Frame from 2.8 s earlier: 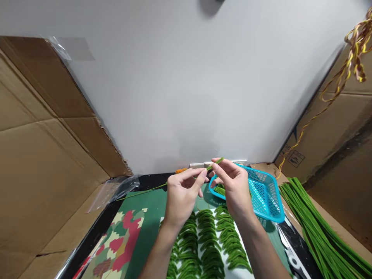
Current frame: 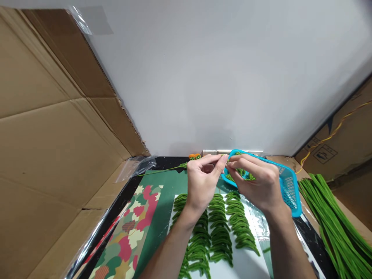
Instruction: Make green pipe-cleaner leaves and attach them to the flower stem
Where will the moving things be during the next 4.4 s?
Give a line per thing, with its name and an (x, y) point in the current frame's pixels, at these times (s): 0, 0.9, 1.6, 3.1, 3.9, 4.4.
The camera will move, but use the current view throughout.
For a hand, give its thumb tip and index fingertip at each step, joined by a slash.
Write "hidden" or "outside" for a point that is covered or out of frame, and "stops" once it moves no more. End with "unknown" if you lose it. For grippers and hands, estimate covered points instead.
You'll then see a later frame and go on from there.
green pipe-cleaner leaf: (226, 159) (221, 157) (219, 156) (219, 155) (227, 156) (232, 160)
left hand: (229, 157)/(230, 159) (223, 154)/(222, 156) (223, 153)/(221, 158) (219, 151)/(218, 158) (233, 158)/(231, 159) (234, 166)/(232, 167)
right hand: (232, 165)/(229, 173) (227, 163)/(219, 164) (225, 162)/(221, 159) (223, 162)/(218, 163) (230, 157)/(226, 154) (232, 159)/(229, 160)

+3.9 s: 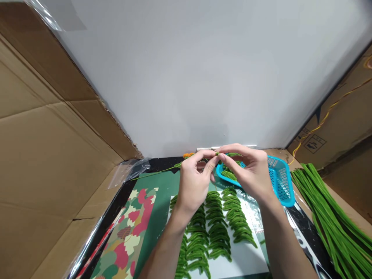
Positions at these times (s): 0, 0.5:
left hand: (224, 156)/(223, 157) (226, 164)/(224, 165)

